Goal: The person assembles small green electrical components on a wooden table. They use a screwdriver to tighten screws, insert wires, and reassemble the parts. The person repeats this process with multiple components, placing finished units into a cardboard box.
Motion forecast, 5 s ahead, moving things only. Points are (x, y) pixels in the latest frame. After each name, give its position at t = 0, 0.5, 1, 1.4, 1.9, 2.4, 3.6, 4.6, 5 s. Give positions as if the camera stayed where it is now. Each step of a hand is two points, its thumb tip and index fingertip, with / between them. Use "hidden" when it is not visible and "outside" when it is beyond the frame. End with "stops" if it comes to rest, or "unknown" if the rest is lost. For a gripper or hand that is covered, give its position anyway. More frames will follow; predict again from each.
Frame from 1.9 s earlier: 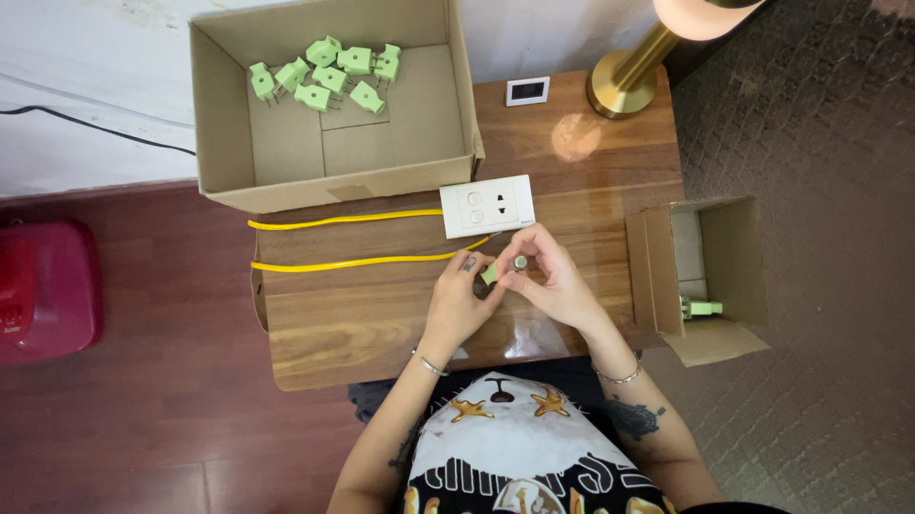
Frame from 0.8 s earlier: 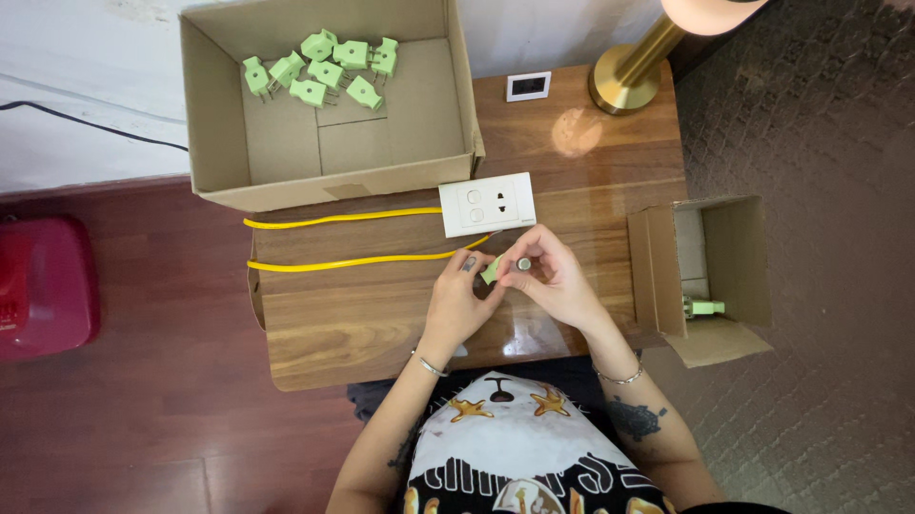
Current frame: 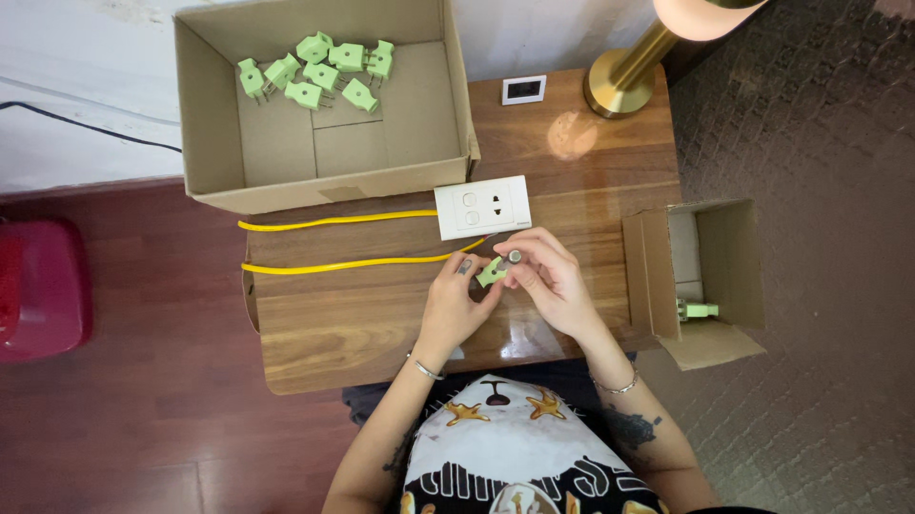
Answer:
clear-handled tester screwdriver: (510, 258) (510, 263) (574, 250) (574, 211) stops
green plug cover: (490, 271) (489, 273) (494, 271) (493, 271) (494, 270) (496, 268) (496, 286) (514, 259) (512, 259)
small metal plug prong: hidden hidden (508, 257) (507, 257) (510, 257) (512, 259) (515, 280) stops
small metal plug prong: hidden hidden (512, 264) (513, 264) (514, 264) (513, 269) (515, 290) stops
left hand: (502, 286)/(490, 268) (501, 287)/(491, 269) (502, 286)/(490, 268) (500, 285)/(489, 267) (500, 285)/(490, 266) (492, 289)/(491, 260) (491, 305)/(490, 278) stops
right hand: (514, 265)/(499, 249) (499, 271)/(499, 255) (579, 251)/(592, 246) (580, 236)/(583, 234) (567, 245)/(561, 242) (534, 257)/(525, 253) (505, 302)/(504, 274) (522, 275)/(520, 250) (525, 264)/(519, 256)

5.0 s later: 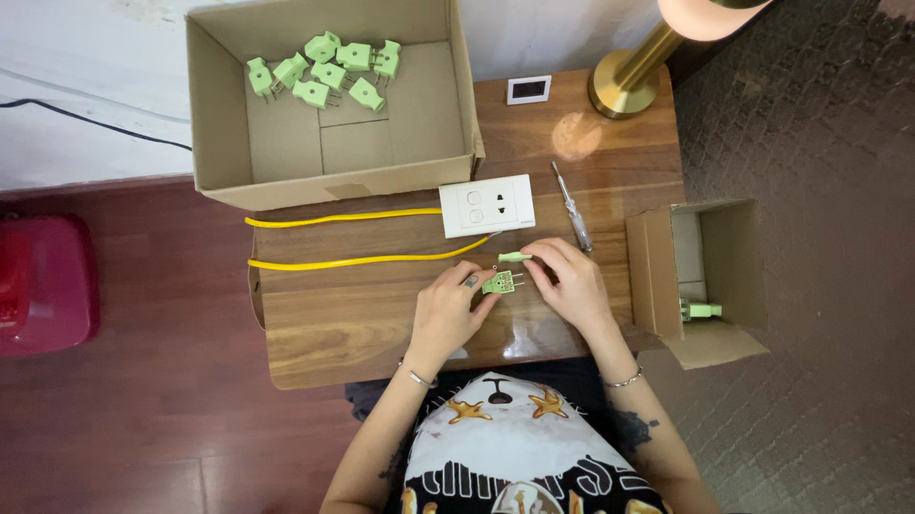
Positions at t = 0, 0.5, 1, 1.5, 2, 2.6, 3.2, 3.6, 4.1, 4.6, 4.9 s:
green plug cover: (515, 257) (510, 258) (512, 257) (531, 243) stops
small metal plug prong: (516, 276) (517, 276) (517, 276) (516, 276) (516, 276) (511, 276) (511, 268) (528, 261) stops
right hand: (527, 262)/(521, 254) (523, 259)/(513, 252) (518, 262)/(513, 255) (538, 257)/(531, 250) (524, 276)/(519, 270) (516, 278)/(517, 278) (520, 272)/(516, 269) (537, 267)/(537, 267) (538, 267)/(536, 266) (516, 287)/(514, 285) (517, 288)/(516, 286)

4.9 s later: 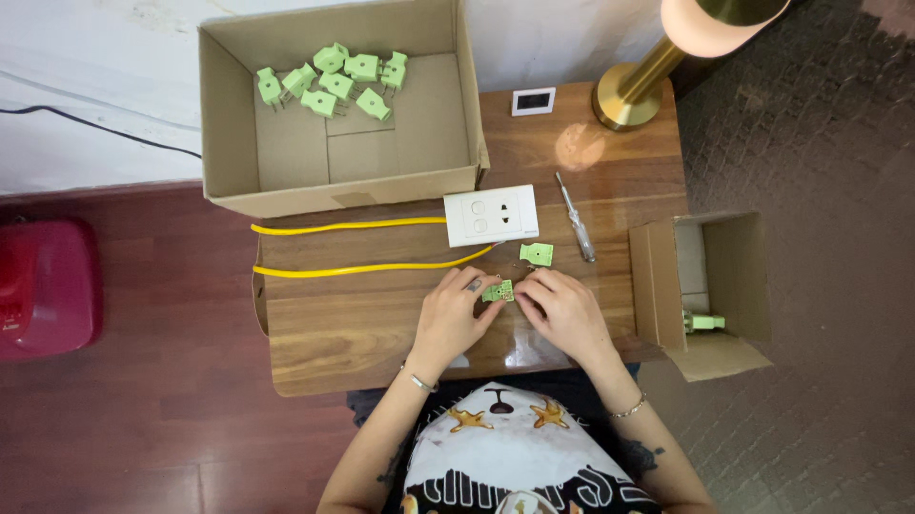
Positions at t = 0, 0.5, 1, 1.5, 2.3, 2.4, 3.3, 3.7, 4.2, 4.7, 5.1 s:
yellow cable: (367, 267) (367, 267) (367, 267) (367, 267) (366, 276) (367, 277) (364, 286) stops
small metal plug prong: (512, 296) (523, 289) (531, 275) hidden hidden hidden hidden hidden hidden hidden hidden
left hand: (500, 306)/(499, 285) (499, 305)/(499, 286) (501, 303)/(500, 284) (502, 304)/(500, 283) (479, 268)/(478, 264) (479, 272)/(477, 270) (479, 295)/(487, 294) (484, 295)/(490, 291) (481, 292)/(493, 288) (482, 289)/(487, 291) (480, 291)/(487, 294)
right hand: (520, 297)/(519, 295) (526, 294)/(524, 291) (542, 283)/(542, 282) (518, 298)/(514, 284) stops

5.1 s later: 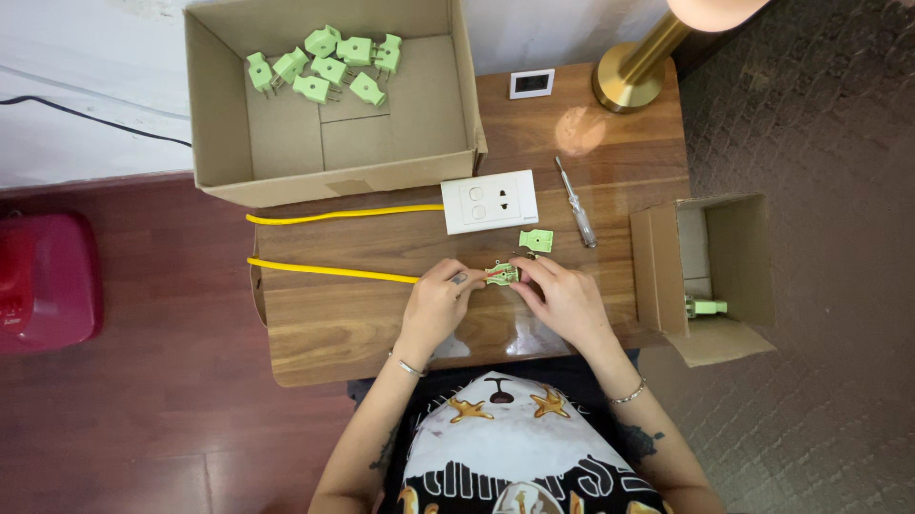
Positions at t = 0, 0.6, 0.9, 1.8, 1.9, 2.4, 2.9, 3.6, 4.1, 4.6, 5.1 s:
small metal plug prong: hidden hidden hidden (532, 260) (532, 260) (528, 267) (518, 276) (517, 277) (525, 275) stops
right hand: (515, 288)/(511, 266) (516, 285)/(512, 264) (518, 288)/(512, 265) (542, 269)/(543, 265) (541, 269)/(542, 265) (540, 273)/(540, 271) (530, 281)/(522, 281) (537, 282)/(523, 280) (540, 266)/(533, 261) (541, 265)/(539, 262) (539, 269)/(537, 267)

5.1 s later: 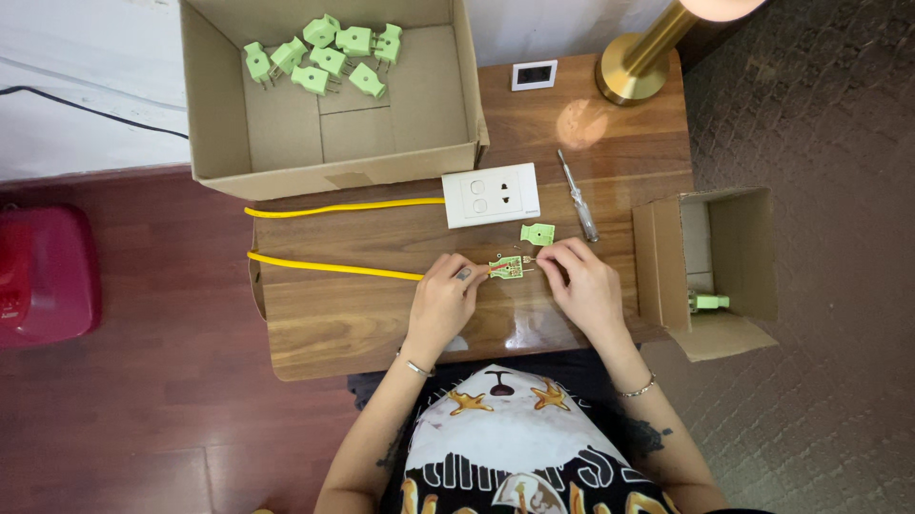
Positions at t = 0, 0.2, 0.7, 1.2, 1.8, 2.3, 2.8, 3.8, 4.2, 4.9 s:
green plug cover: (538, 234) (538, 234) (538, 234) (538, 234) (538, 234) (535, 234) (539, 244) (545, 238) (530, 252) (507, 268)
right hand: (541, 263)/(538, 261) (532, 262)/(529, 262) (533, 263)/(527, 263) (521, 269)/(519, 269) (524, 270)/(520, 270) (538, 250)/(537, 232) (548, 248)/(546, 234) (545, 255)/(554, 232) (532, 270)/(535, 243) (515, 281)/(510, 256)

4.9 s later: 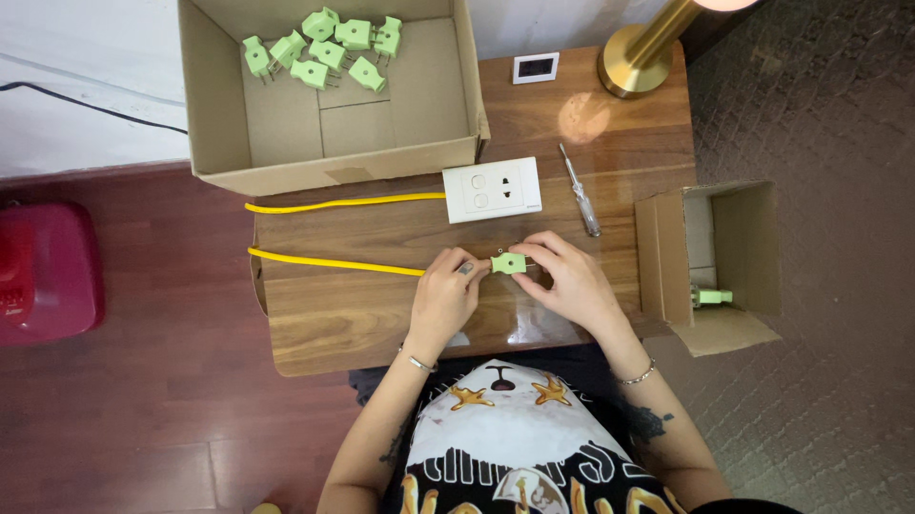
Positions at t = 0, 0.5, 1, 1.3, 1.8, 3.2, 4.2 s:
left hand: (486, 269)/(489, 268) (485, 268)/(487, 268) (485, 270)/(485, 268) (492, 266)/(489, 265) (512, 272)/(509, 258) (504, 277)/(510, 280) (490, 253)/(486, 251)

